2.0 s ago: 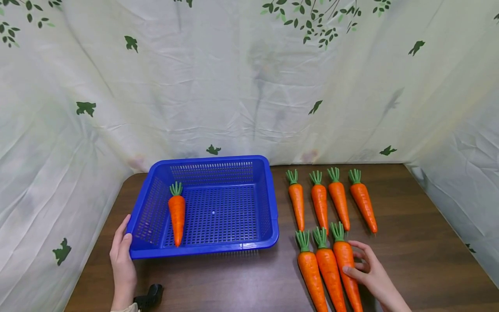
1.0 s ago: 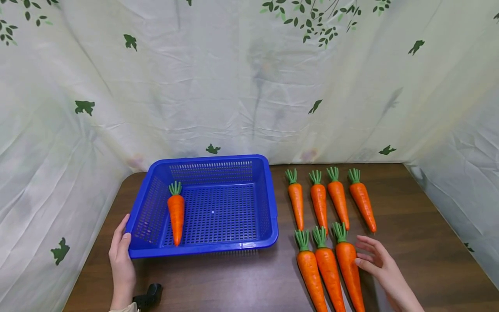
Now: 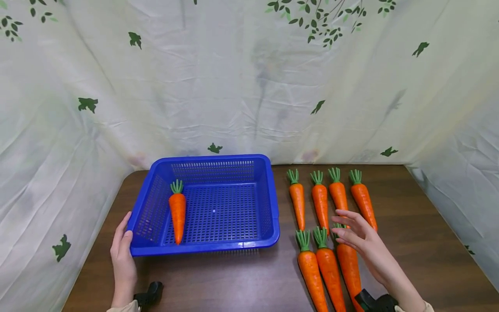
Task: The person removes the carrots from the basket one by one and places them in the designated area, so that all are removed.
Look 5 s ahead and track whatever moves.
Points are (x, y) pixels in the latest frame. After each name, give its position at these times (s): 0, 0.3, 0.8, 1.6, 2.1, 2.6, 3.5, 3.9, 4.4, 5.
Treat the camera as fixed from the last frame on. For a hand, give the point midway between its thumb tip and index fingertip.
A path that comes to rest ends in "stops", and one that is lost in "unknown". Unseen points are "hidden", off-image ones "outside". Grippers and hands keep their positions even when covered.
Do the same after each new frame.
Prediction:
right hand: (329, 219) (316, 211) (294, 204) (245, 188) (225, 188) (201, 193) (174, 207) (170, 209) (168, 209) (167, 205)

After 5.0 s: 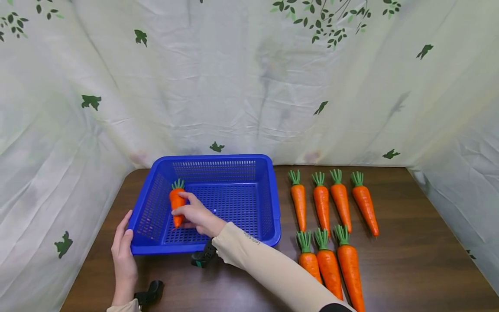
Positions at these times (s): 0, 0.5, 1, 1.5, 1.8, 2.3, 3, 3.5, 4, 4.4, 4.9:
orange carrot with green top: (178, 206) (185, 202) (201, 198) (223, 201) (239, 201) (258, 203) (297, 209) (325, 217) (353, 227) (365, 238) (374, 250)
right hand: (168, 203) (179, 201) (198, 197) (223, 198) (238, 199) (257, 201) (296, 206) (325, 212) (354, 223) (366, 235) (372, 248)

